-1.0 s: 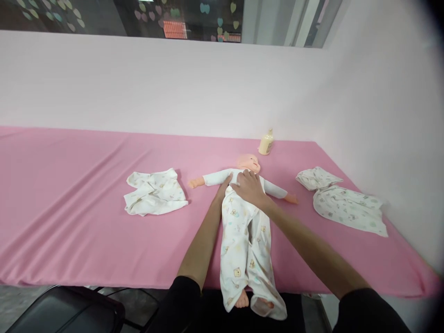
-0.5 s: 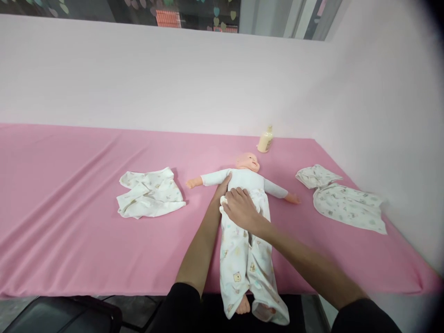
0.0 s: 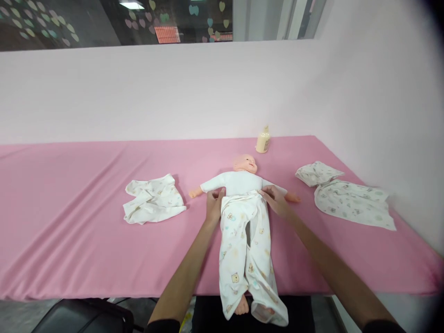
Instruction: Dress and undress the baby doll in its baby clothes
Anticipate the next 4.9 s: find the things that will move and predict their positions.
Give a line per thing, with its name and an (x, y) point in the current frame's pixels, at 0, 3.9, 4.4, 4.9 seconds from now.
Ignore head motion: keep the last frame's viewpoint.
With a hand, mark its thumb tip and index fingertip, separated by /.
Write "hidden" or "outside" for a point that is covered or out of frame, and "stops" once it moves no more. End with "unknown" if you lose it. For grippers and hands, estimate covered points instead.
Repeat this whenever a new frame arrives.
white baby pants with yellow bear print: (246, 250) (246, 272) stops
right hand: (261, 193)/(262, 193) (265, 243)/(270, 247) (270, 274)/(267, 252) (269, 260)/(266, 251)

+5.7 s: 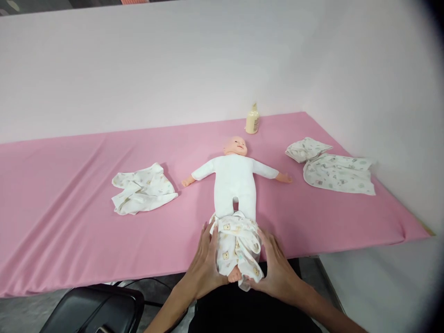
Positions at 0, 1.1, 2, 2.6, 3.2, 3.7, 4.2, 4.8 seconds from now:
white baby pants with yellow bear print: (237, 246) (244, 256) (248, 268) (250, 277) (251, 288) outside outside hidden
left hand: (236, 277)/(215, 226) (236, 273)/(223, 245) (242, 274)/(229, 262) (247, 281)/(233, 272) (250, 296)/(237, 276) outside outside unknown
right hand: (249, 284)/(259, 229) (253, 274)/(257, 245) (259, 277)/(260, 270) (260, 281)/(259, 267) (264, 297)/(260, 276) outside (344, 332)/(314, 270) unknown

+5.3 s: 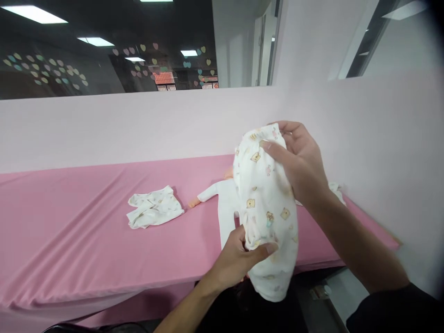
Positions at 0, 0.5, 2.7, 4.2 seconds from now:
white baby pants with yellow bear print: (267, 211) (194, 230) hidden (137, 213)
white baby shirt with gray print: (336, 192) (336, 192) (301, 178) (253, 189)
left hand: (271, 245)/(269, 222) (190, 210)/(180, 199) (231, 198)/(225, 182) (239, 213)/(231, 182)
right hand: (267, 144)/(269, 128) (255, 196)/(256, 194) (312, 155)/(311, 161) (249, 151)/(251, 162)

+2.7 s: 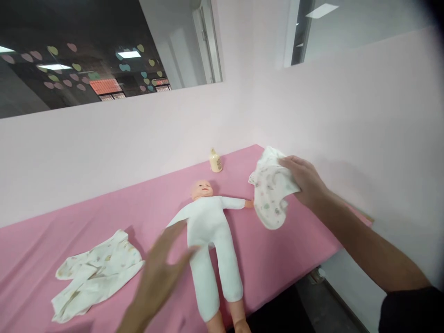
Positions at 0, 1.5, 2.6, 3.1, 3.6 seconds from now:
left hand: (192, 248)/(182, 223) (204, 273)/(187, 225) (24, 289)/(37, 290) (174, 263)/(176, 237) (132, 245)/(132, 253)
right hand: (278, 163)/(279, 169) (194, 185)/(201, 199) (209, 209)/(196, 205) (187, 226)/(172, 228) (195, 204)/(215, 207)

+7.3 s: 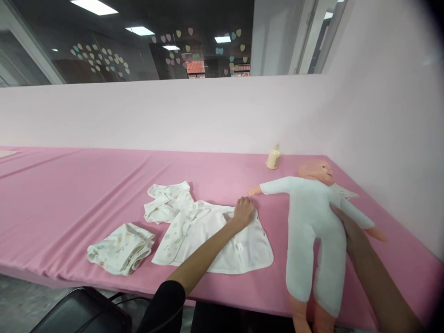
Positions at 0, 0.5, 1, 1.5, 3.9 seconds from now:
baby doll with white body: hidden hidden (263, 225) hidden (247, 227)
white baby shirt with gray print: (214, 239) (237, 228) (226, 226) (213, 223) (211, 227)
left hand: (248, 210)/(253, 208) (251, 198)/(250, 193) unknown

